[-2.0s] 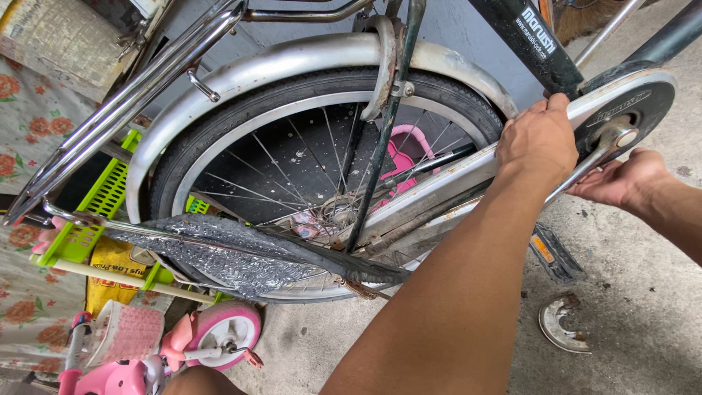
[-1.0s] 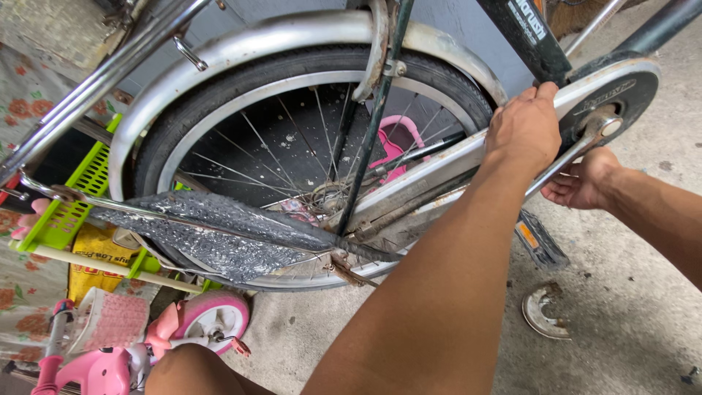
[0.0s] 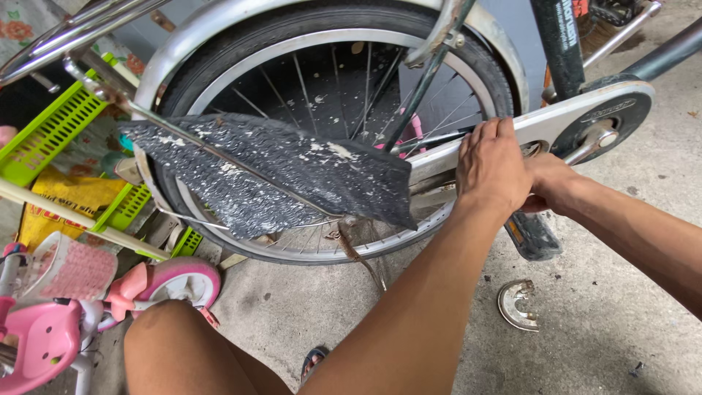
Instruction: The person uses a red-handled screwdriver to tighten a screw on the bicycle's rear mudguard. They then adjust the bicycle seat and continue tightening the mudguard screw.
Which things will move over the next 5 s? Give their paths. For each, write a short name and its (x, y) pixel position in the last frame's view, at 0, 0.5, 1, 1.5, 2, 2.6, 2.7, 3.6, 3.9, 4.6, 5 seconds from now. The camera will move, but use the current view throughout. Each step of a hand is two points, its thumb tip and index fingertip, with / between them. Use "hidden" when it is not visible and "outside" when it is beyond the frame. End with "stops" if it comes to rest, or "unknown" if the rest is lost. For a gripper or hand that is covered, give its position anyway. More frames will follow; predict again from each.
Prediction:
silver bicycle chain guard: (540, 129) (515, 134) (479, 151) (421, 193) (468, 155) (474, 147) (475, 137) (507, 135) (515, 139) (520, 132) (504, 145)
paint-speckled black rubber mat: (280, 173) (280, 173) (269, 177) (230, 183) (270, 177) (274, 160) stops
left hand: (516, 159)/(503, 118) (503, 178)/(460, 150) (478, 221)/(427, 199) (454, 242)/(392, 207) (488, 214)/(442, 191) (497, 192)/(468, 164) (492, 170)/(478, 150) (485, 147)/(482, 135) (483, 143)/(479, 134) (477, 142)/(478, 138) (549, 208)/(540, 178)
right hand: (505, 167)/(510, 178) (485, 167)/(491, 157) (497, 159)/(501, 162) (496, 174)/(495, 189) (504, 156)/(507, 156) (516, 130)/(521, 117) (509, 134)/(507, 114) (527, 137)/(523, 113) (576, 133)/(575, 100) (572, 127)/(568, 108) (567, 129)/(571, 98)

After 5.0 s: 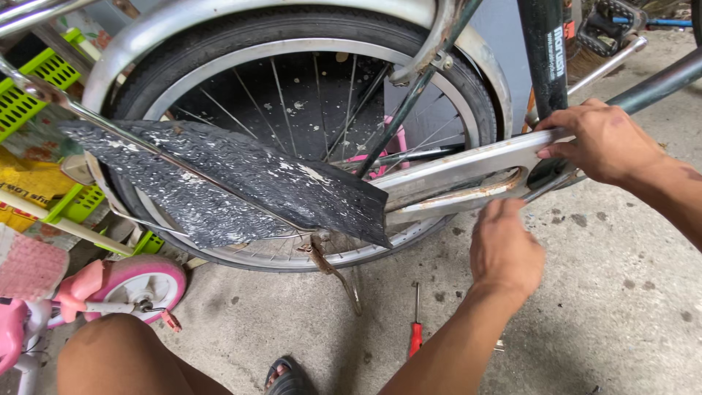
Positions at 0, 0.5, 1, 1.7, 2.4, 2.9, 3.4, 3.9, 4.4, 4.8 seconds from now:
silver bicycle chain guard: (483, 173) (484, 169) (483, 173) (478, 179) (444, 223) stops
paint-speckled black rubber mat: (236, 184) (236, 184) (236, 184) (241, 184) (260, 200) stops
left hand: (522, 236)/(515, 206) (460, 217)/(444, 207) (407, 216)/(391, 216) (360, 227)/(360, 217) (384, 236)/(389, 237) (415, 263)/(420, 264) (407, 285)/(402, 290) (396, 305)/(397, 307) (395, 312)/(393, 303) (398, 313)/(398, 316)
right hand: (543, 158)/(548, 128) (530, 164)/(534, 134) (529, 164)/(530, 136) (536, 164)/(533, 127) (466, 223)/(479, 226) (430, 271)/(433, 271) (425, 284)/(426, 280) (409, 331)/(397, 315) (410, 348)/(397, 333) (431, 366)/(423, 344)

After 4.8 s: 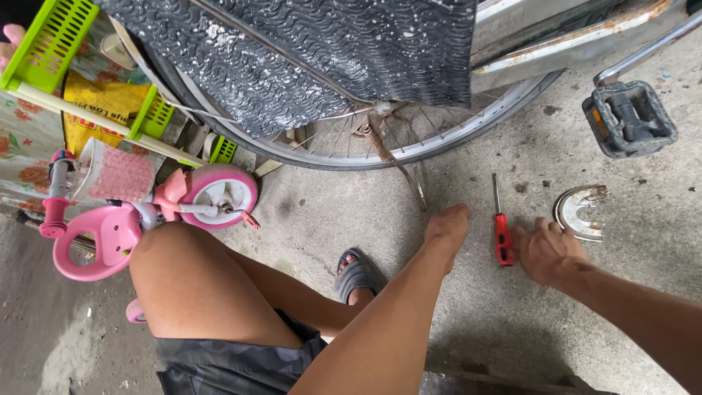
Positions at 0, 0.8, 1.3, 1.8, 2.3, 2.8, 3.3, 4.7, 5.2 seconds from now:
paint-speckled black rubber mat: (313, 53) (313, 53) (313, 53) (313, 53) (313, 53) (313, 53) (313, 53) (353, 94) (352, 99)
red-handled screwdriver: (501, 225) (506, 250) (515, 235) (547, 218) (554, 218) (569, 203) (536, 175) (469, 192) (438, 192)
left hand: (467, 211)/(466, 216) (489, 184)/(493, 184) (480, 179)/(489, 179) (479, 181)/(488, 181) (478, 179)/(487, 179) (448, 138)/(462, 125) (439, 123)/(455, 102) (394, 151)/(414, 154) (397, 149)/(419, 150)
right hand: (505, 264)/(495, 244) (537, 252)/(550, 234) (518, 278)/(534, 264) (537, 257)/(526, 242) (561, 230)/(578, 235) (559, 212)/(566, 218) (554, 158)/(538, 168) (495, 175)/(491, 187) (471, 174)/(464, 188)

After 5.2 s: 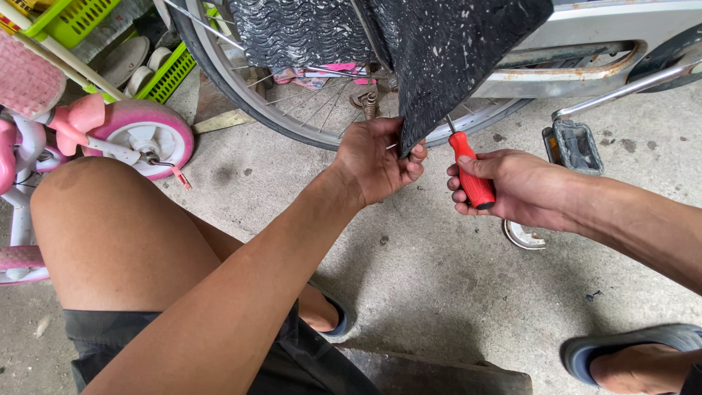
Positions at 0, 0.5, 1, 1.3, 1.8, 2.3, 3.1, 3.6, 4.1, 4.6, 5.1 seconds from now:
paint-speckled black rubber mat: (400, 42) (396, 45) (394, 46) (394, 48) (392, 50) (390, 53) stops
red-handled screwdriver: (465, 154) (463, 150) (463, 149) (463, 150) (462, 149) (462, 149) (466, 140) (453, 150) (452, 153) (457, 144) (459, 144)
right hand: (461, 159)/(449, 173) (462, 152)/(449, 167) (463, 153)/(450, 168) (463, 154)/(447, 167) (460, 150)/(446, 168) (459, 149)/(444, 167) (474, 122)/(451, 138) (453, 139)/(432, 148) (444, 145)/(426, 151) (466, 129)/(444, 141) (467, 128)/(435, 143)

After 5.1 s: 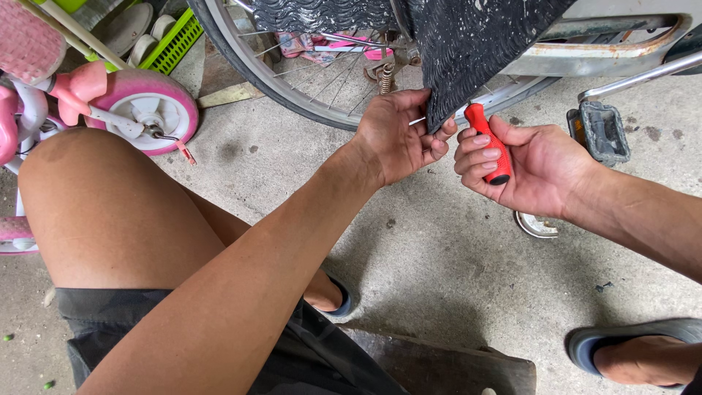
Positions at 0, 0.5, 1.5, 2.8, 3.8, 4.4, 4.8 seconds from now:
left hand: (420, 91)/(447, 103) (421, 90)/(449, 104) (421, 90)/(447, 103) (421, 92)/(449, 105) (408, 109)/(431, 109) (418, 92)/(445, 104) (421, 90)/(447, 104)
right hand: (493, 113)/(457, 128) (487, 118)/(462, 127) (496, 112)/(474, 125) (485, 120)/(459, 133) (496, 115)/(497, 133) (496, 114)/(474, 140) (480, 118)/(463, 152)

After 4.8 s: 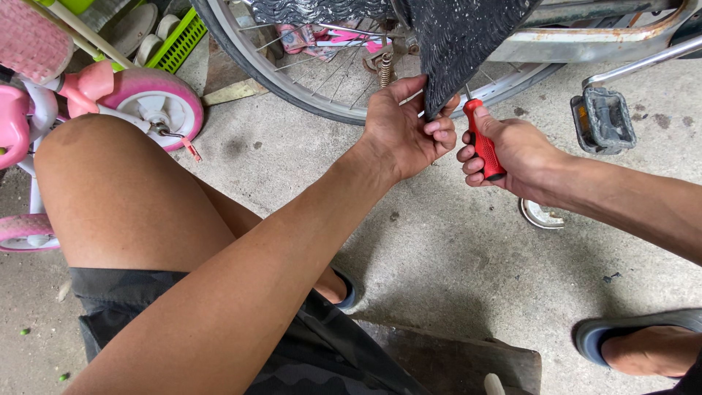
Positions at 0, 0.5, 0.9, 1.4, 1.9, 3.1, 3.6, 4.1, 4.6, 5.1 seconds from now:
paint-speckled black rubber mat: (424, 22) (424, 26) (424, 24) (428, 27) (431, 34) (440, 30) (434, 20) (423, 17) (413, 17) (416, 15)
red-handled screwdriver: (478, 125) (489, 125) (497, 121) (512, 92) (522, 80) (537, 99) (537, 95) (507, 115) (501, 99) (506, 82)
left hand: (420, 79)/(447, 92) (421, 79)/(445, 92) (421, 79)/(445, 93) (421, 80)/(445, 93) (420, 76)/(443, 88) (437, 72)/(473, 83) (430, 79)/(460, 89) (415, 84)/(437, 99) stops
right hand: (480, 105)/(464, 140) (486, 107)/(477, 142) (494, 106)/(483, 139) (512, 79)/(498, 111) (523, 57)/(508, 82) (538, 78)/(522, 108) (526, 70)/(510, 101) (491, 87)/(491, 76) (497, 78)/(490, 54) (509, 82)/(501, 53)

